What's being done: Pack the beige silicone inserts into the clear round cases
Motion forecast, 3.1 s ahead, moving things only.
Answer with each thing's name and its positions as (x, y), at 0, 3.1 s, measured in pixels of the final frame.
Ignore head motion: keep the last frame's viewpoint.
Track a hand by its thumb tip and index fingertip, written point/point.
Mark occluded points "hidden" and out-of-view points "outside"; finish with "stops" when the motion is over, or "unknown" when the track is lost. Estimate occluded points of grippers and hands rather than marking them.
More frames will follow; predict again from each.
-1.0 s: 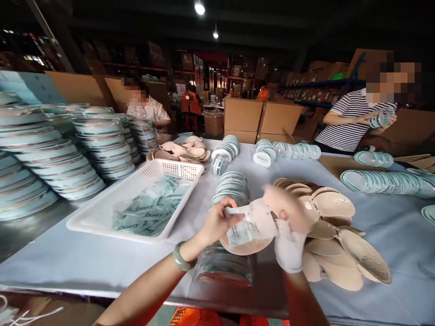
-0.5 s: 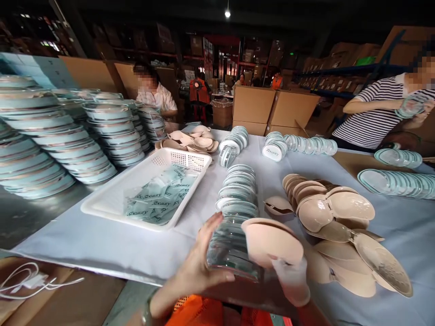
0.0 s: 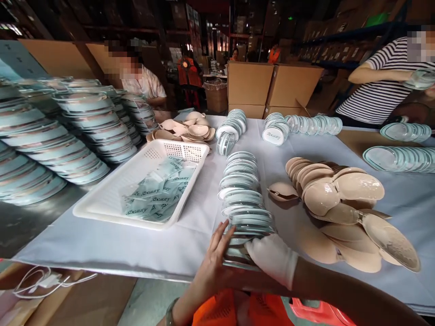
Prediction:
left hand: (233, 267)/(237, 229) (246, 235)/(236, 207)

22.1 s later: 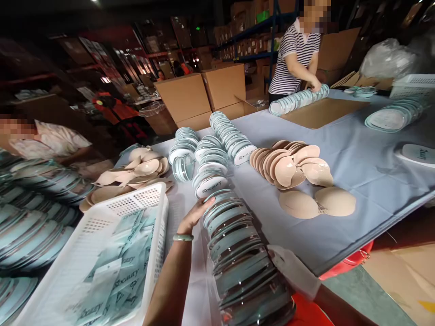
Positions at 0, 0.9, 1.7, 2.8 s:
row of clear round cases: (241, 258) (241, 257) (226, 255) (236, 250)
left hand: (217, 195)/(221, 193) (214, 196)/(217, 193) (219, 198)/(221, 194) (244, 309)/(216, 256)
right hand: (265, 245)/(256, 244) (269, 255)/(268, 256) (208, 318)/(202, 295) (241, 262)/(241, 257)

